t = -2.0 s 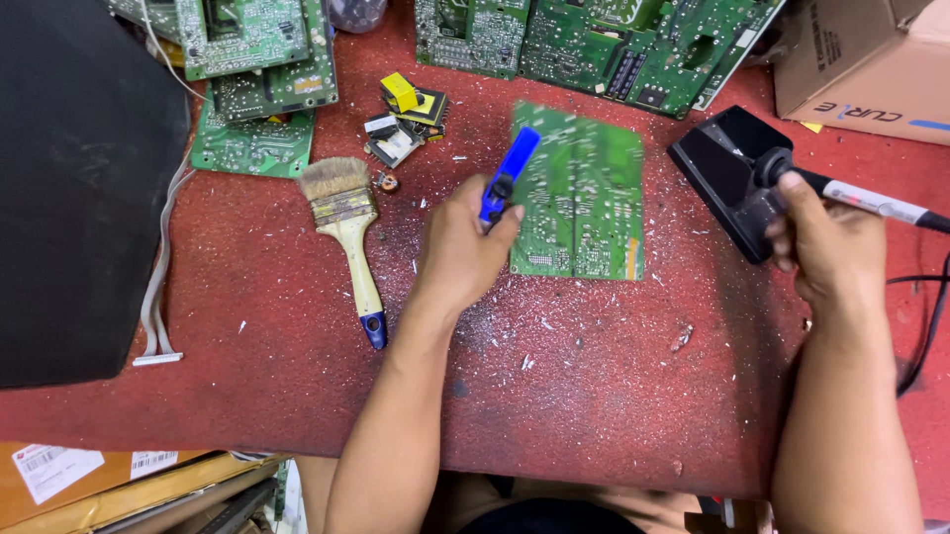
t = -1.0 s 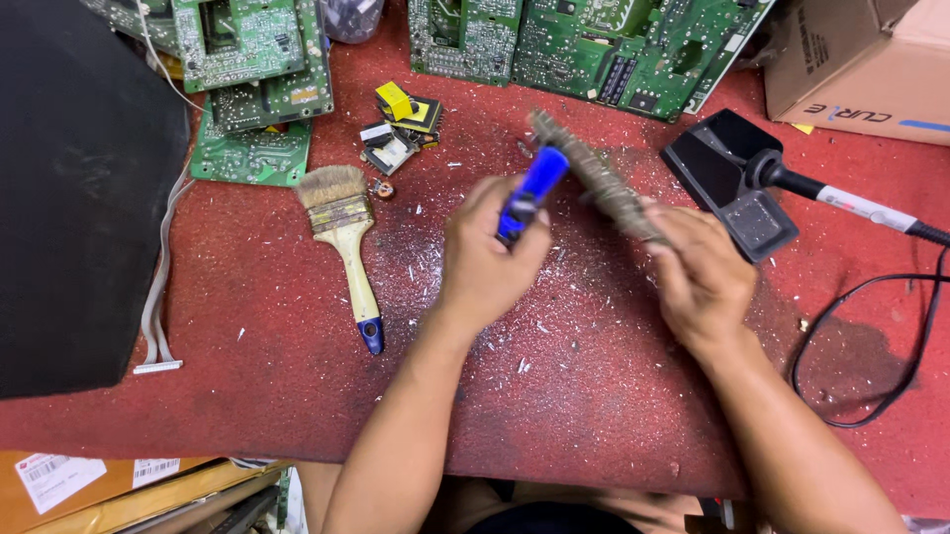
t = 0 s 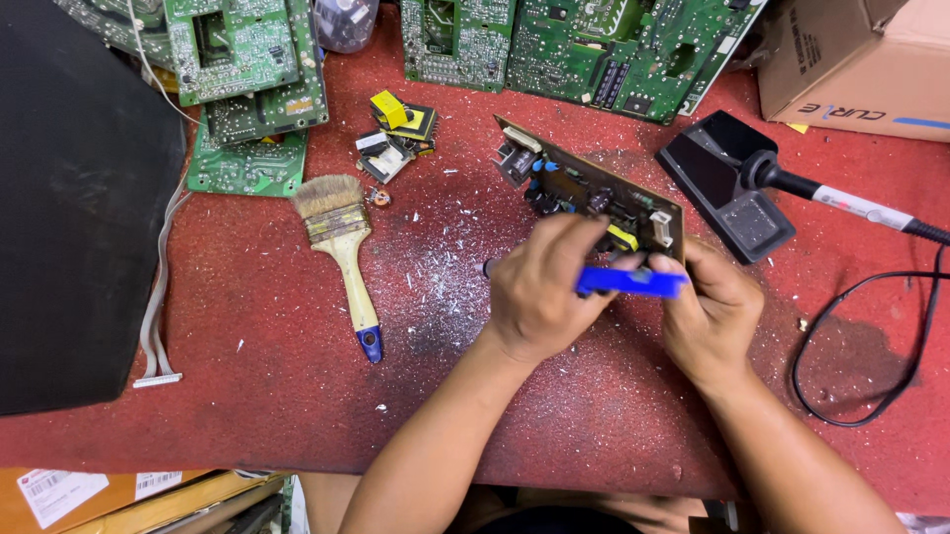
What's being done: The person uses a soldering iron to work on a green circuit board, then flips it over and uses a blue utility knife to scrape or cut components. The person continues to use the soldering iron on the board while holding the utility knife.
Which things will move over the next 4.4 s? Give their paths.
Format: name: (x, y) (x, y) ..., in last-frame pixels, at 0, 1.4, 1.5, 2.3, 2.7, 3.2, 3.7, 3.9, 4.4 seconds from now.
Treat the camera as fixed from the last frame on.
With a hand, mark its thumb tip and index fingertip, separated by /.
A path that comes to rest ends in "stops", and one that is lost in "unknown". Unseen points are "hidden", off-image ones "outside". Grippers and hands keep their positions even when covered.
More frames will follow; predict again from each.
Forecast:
green and brown circuit board: (594, 190) (539, 190) (533, 188) (534, 200) (545, 200) (542, 192) (559, 181) stops
blue and silver desoldering pump: (591, 279) (498, 218) (490, 212) (443, 170) (458, 173) (432, 195) (459, 212) (462, 214) (470, 217)
left hand: (626, 262)/(602, 218) (538, 203)/(509, 191) (527, 203)/(499, 194) (539, 204)/(428, 143) (539, 210)/(436, 140) (483, 191)/(457, 173) (504, 197)/(473, 184) (508, 203)/(478, 185) (509, 204)/(483, 197)
right hand: (656, 257)/(655, 251) (612, 230)/(609, 210) (600, 223)/(602, 207) (606, 193)/(615, 184) (611, 208)/(623, 194) (625, 163)/(625, 161) (525, 212)/(641, 101) (541, 200)/(629, 127) (518, 202)/(619, 120)

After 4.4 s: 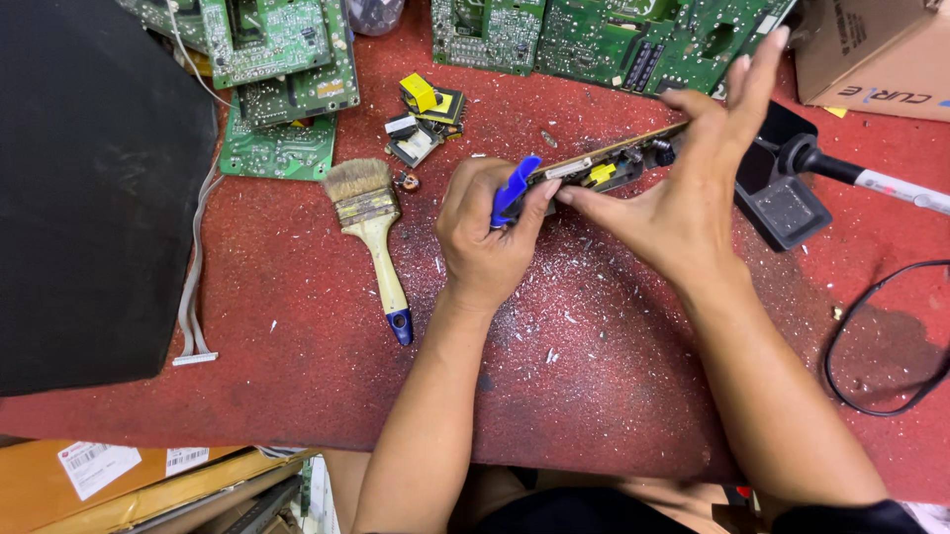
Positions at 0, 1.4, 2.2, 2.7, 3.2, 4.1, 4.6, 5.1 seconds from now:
green and brown circuit board: (597, 166) (580, 171) (579, 173) (614, 174) (633, 205) (560, 229) stops
blue and silver desoldering pump: (509, 199) (517, 194) (518, 193) (538, 213) (629, 304) (481, 170) stops
left hand: (550, 185)/(522, 178) (540, 184)/(519, 179) (541, 185)/(520, 179) (561, 203)/(541, 207) (649, 310)/(643, 296) (506, 179)/(453, 156) (492, 190)/(473, 163) (490, 195)/(471, 167)
right hand: (554, 185)/(662, 100) (589, 201)/(628, 136) (584, 197)/(611, 111) (656, 230)/(633, 217) (732, 155)/(637, 192) (567, 286)/(594, 242) (557, 296)/(593, 255) (558, 296)/(591, 235)

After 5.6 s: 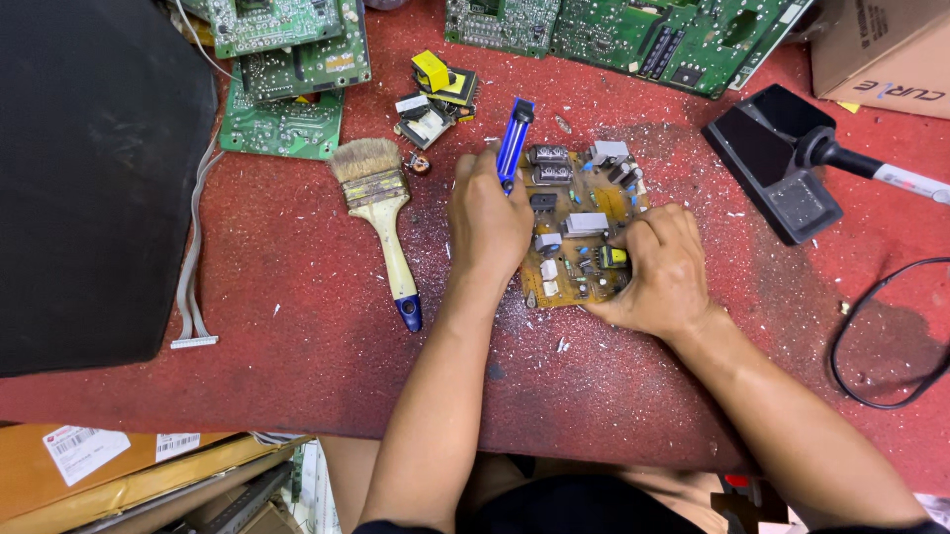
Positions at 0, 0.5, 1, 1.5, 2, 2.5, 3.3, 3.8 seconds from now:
green and brown circuit board: (583, 225) (584, 223) (583, 223) (583, 223) (578, 222) (583, 210) (594, 158) (604, 160)
blue and silver desoldering pump: (511, 153) (509, 153) (508, 151) (510, 151) (500, 148) (503, 142) (534, 154) (555, 166)
left hand: (516, 180)/(501, 153) (517, 180)/(501, 153) (516, 176)/(493, 143) (516, 176)/(491, 141) (511, 170)/(481, 137) (528, 154)/(522, 185) (557, 156)/(556, 164) (576, 171)/(572, 156)
right hand: (571, 291)/(620, 249) (608, 290)/(610, 206) (606, 286)/(579, 141) (612, 280)/(587, 133) (603, 280)/(581, 145) (608, 278)/(606, 129) (580, 242)/(648, 79) (605, 241)/(646, 80)

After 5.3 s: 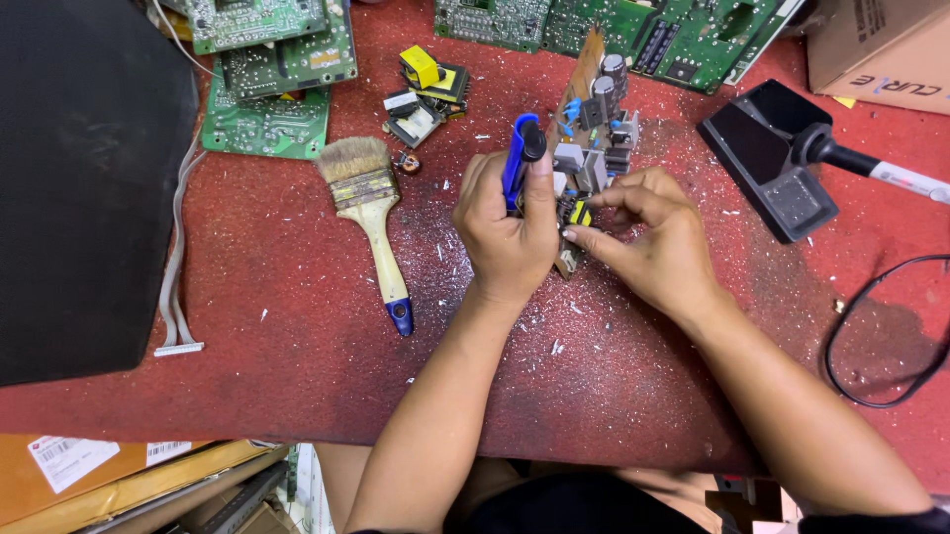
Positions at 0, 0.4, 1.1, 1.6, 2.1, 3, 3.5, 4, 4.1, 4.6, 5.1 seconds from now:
green and brown circuit board: (589, 156) (593, 154) (599, 148) (675, 145) (649, 147) (617, 160) (602, 166) (584, 170) (590, 172) stops
blue and silver desoldering pump: (518, 166) (529, 169) (540, 175) (454, 212) (464, 222) stops
left hand: (538, 155)/(538, 168) (546, 164)/(545, 171) (582, 209)/(561, 161) (491, 179)/(475, 168) (635, 210)/(601, 182) (627, 191)/(596, 179) (619, 208)/(604, 194) (599, 233)/(589, 213) (597, 232)/(592, 217) (619, 232)/(594, 228) (611, 233)/(599, 235)
right hand: (571, 233)/(593, 206) (577, 232)/(592, 213) (601, 224)/(613, 203) (690, 178)/(667, 171) (677, 163)/(652, 173) (740, 162)/(713, 173) (716, 187)/(688, 164) (679, 222)/(661, 203) (691, 228)/(677, 205) (854, 172)/(865, 183) (893, 156)/(872, 163)

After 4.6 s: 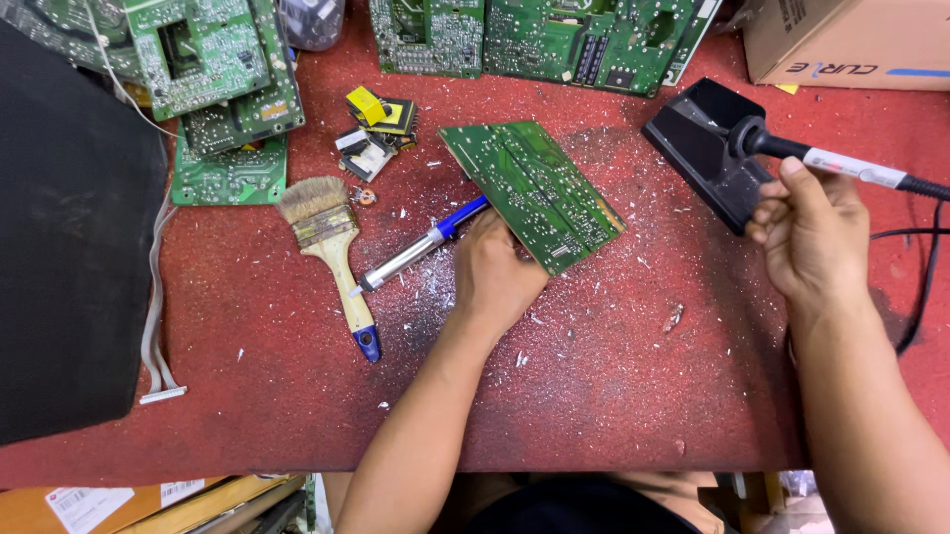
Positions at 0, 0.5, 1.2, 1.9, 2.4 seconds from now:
green and brown circuit board: (531, 193) (533, 196) (502, 178) (500, 181) (515, 185)
soldering iron: (831, 162) (836, 152) (688, 179) (672, 197) (705, 207)
left hand: (563, 243)/(540, 241) (557, 244)/(545, 248) (539, 229)/(526, 236) (538, 228)/(522, 225) (547, 237)/(535, 227)
right hand: (786, 161)/(798, 170) (822, 141)/(806, 149) (678, 178)/(656, 160) (658, 197)/(650, 168) (694, 205)/(681, 180)

